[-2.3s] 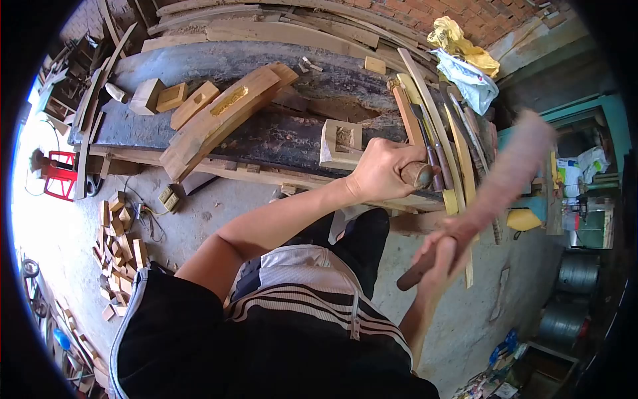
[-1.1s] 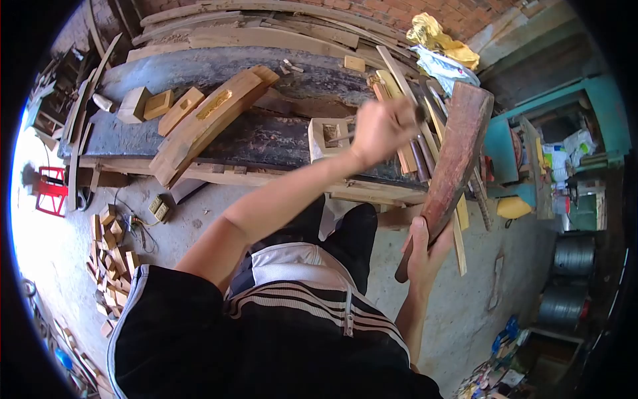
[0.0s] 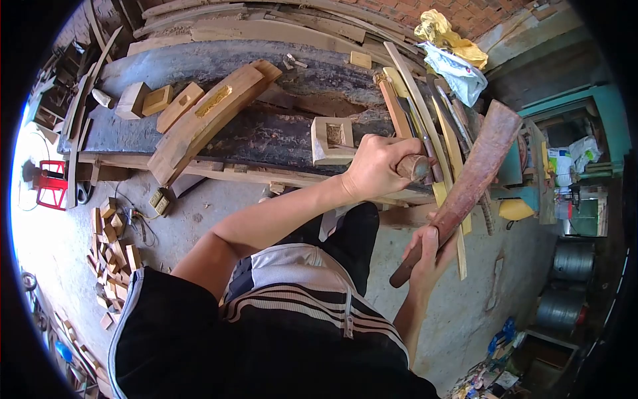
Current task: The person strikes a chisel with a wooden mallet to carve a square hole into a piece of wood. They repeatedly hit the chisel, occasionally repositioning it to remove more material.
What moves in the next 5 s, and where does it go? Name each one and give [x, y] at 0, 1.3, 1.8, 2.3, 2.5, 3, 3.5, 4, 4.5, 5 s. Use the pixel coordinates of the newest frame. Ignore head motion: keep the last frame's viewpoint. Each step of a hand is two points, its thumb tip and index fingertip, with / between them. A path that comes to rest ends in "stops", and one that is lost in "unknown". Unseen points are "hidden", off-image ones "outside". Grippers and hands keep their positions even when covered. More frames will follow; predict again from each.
wooden club mallet: [468, 192] [523, 253] [459, 190] [460, 202] [461, 205] [462, 207] [463, 209] [470, 202] [496, 202] [478, 195]
wooden-handled chisel: [387, 160] [384, 160] [403, 146] [374, 103] [396, 135] [406, 168] [403, 165] [404, 167] [408, 162] [407, 159]
wood block with square hole: [332, 140] [332, 140] [338, 150] [358, 143] stops
left hand: [411, 166]/[413, 157] [410, 166]/[411, 157] [438, 151]/[429, 138] [425, 76]/[402, 77] [441, 130]/[421, 120] [434, 188]/[440, 171] [433, 185]/[439, 169] [434, 188]/[440, 171] [434, 178]/[439, 163] [431, 177]/[437, 160]
right hand: [435, 226]/[435, 211] [455, 262]/[466, 232] [430, 221]/[429, 214] [434, 231]/[431, 223] [434, 234]/[430, 226] unknown

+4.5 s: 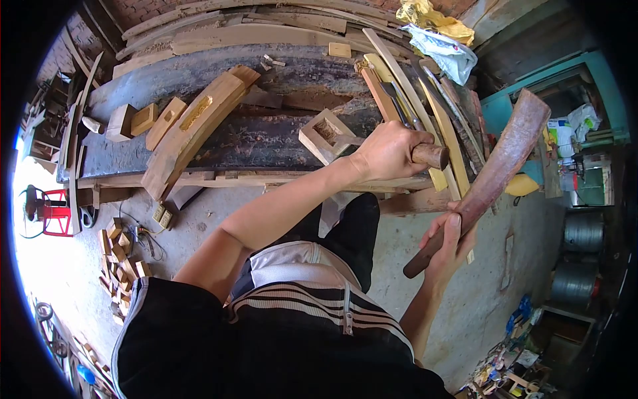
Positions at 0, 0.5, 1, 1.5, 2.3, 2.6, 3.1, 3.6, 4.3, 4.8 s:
wooden club mallet: [490, 182] [470, 176] [512, 208] [445, 170] [454, 179] [458, 190] [463, 190] [440, 174] [434, 174] [483, 196]
wooden-handled chisel: [392, 149] [391, 146] [388, 141] [383, 146] [381, 133] [353, 88] [383, 152] [381, 145] [371, 145] [354, 102]
left hand: [421, 163]/[425, 146] [418, 162]/[423, 143] [419, 155]/[420, 140] [414, 164]/[420, 148] [414, 139]/[412, 130] [400, 69]/[373, 85] [418, 163]/[413, 154] [413, 157]/[404, 148] [410, 162]/[408, 152] [397, 87]/[392, 87]
right hand: [453, 213]/[453, 201] [438, 213]/[437, 201] [476, 223]/[472, 203] [420, 212]/[424, 202] [428, 211]/[430, 203] [434, 219]/[428, 212] [437, 221]/[433, 213] [424, 218]/[428, 205] [413, 215]/[414, 205] [450, 225]/[451, 211]

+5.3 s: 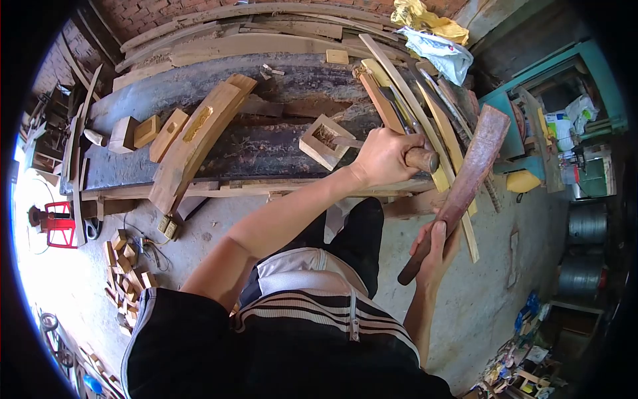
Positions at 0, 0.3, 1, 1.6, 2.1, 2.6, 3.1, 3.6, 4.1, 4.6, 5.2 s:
wooden club mallet: [465, 190] [508, 184] [445, 169] [464, 184] [462, 185] [531, 201] [525, 220] [443, 171] [453, 186] [463, 187] [512, 217]
wooden-handled chisel: [385, 150] [386, 147] [385, 145] [370, 126] [387, 148] [384, 147] [386, 141] [379, 146] [339, 89] [385, 147] [379, 157]
left hand: [421, 163]/[423, 149] [421, 162]/[423, 145] [422, 157]/[420, 144] [416, 120]/[404, 120] [418, 153]/[417, 146] [418, 153]/[415, 144] [415, 149]/[414, 139] [414, 153]/[410, 147] [377, 60]/[363, 80] [415, 150]/[413, 142] [413, 172]/[415, 160]
right hand: [443, 220]/[437, 208] [485, 216]/[472, 197] [430, 202]/[429, 199] [444, 215]/[435, 208] [444, 214]/[436, 209] [521, 223]/[497, 200] [503, 227]/[488, 208] [427, 203]/[426, 196] [436, 216]/[429, 214] [444, 216]/[436, 212] [457, 229]/[450, 212]

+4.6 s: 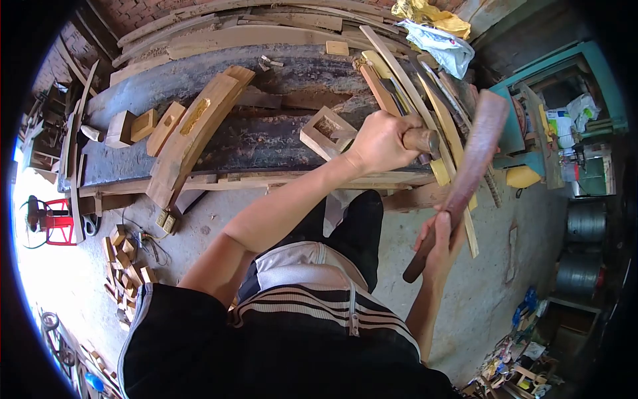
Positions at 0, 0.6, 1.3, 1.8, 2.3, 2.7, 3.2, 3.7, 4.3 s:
wooden club mallet: [466, 182] [515, 214] [460, 180] [529, 240] [434, 169] [438, 175] [471, 189] [524, 213] [444, 167]
wooden-handled chisel: [387, 140] [380, 149] [354, 101] [381, 138] [377, 146] [374, 148] [362, 112] [386, 141] [385, 143]
left hand: [417, 143]/[415, 135] [415, 165]/[417, 153] [398, 79]/[386, 82] [411, 150]/[404, 145] [409, 164]/[410, 151] [407, 158]/[410, 150] [407, 95]/[395, 105] [418, 147]/[419, 137] [422, 158]/[425, 143]
right hand: [446, 211]/[438, 206] [460, 225]/[452, 207] [435, 214]/[430, 209] [501, 244]/[487, 214] [424, 216]/[429, 202] [424, 210]/[419, 206] [447, 223]/[439, 215] [493, 227]/[477, 209] [424, 208]/[428, 203]

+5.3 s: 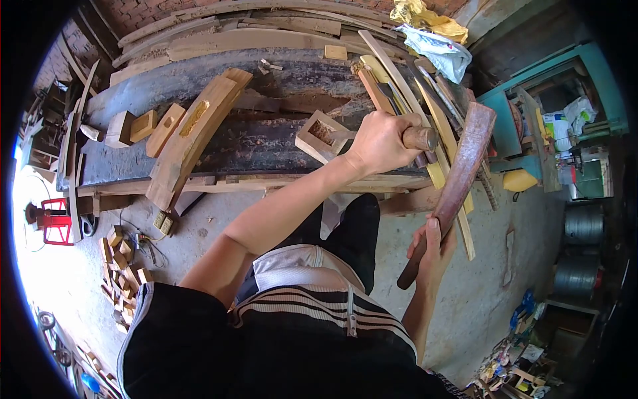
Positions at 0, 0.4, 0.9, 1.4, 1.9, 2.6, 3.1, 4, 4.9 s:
wooden club mallet: [458, 190] [466, 178] [466, 163] [505, 200] [441, 175] [462, 194] [495, 198] [488, 180] [476, 173]
wooden-handled chisel: [385, 137] [379, 132] [367, 122] [381, 144] [378, 150] [360, 109] [385, 146] hidden [383, 137]
left hand: [417, 138]/[409, 135] [412, 134]/[408, 126] [398, 116]/[394, 110] [419, 154]/[419, 141] [409, 167]/[407, 158] [402, 96]/[395, 95] [415, 152]/[414, 142] unknown
right hand: [436, 217]/[429, 214] [445, 210]/[436, 206] [438, 197]/[428, 195] [447, 208]/[445, 199] [420, 209]/[422, 200] [441, 218]/[432, 214] [465, 216]/[454, 211] [460, 209]/[449, 200] [446, 207]/[438, 199]

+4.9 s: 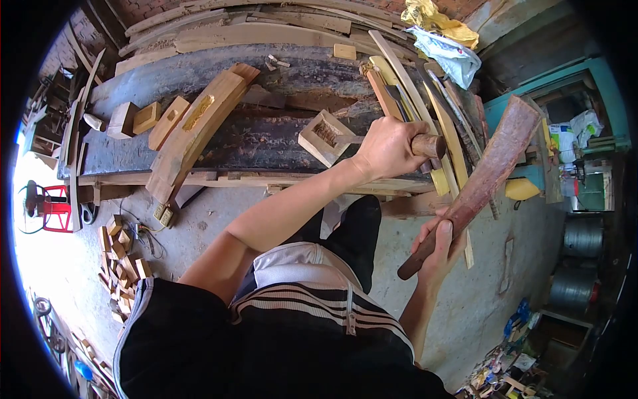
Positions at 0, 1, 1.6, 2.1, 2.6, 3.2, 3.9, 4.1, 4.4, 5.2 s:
wooden club mallet: [481, 187] [461, 162] [514, 199] [448, 187] [458, 202] [439, 179] [457, 200] [456, 201] [452, 206] [434, 199]
wooden-handled chisel: [390, 143] [388, 136] [386, 146] [390, 153] [353, 94] [377, 144] [343, 90] [334, 84] [336, 90] [311, 81]
left hand: [420, 152]/[420, 135] [422, 141]/[415, 133] [419, 163]/[421, 148] [422, 166]/[423, 151] [395, 70]/[377, 85] [418, 156]/[413, 145] [377, 57]/[364, 74] [366, 45]/[353, 65] [355, 66]/[348, 55] [288, 25]/[289, 36]
right hand: [449, 219]/[441, 209] [456, 214]/[450, 205] [461, 221]/[464, 204] [423, 224]/[429, 213] [435, 230]/[430, 227] [413, 221]/[423, 207] [428, 230]/[431, 221] [428, 231]/[429, 222] [429, 233]/[432, 224] [411, 229]/[419, 218]

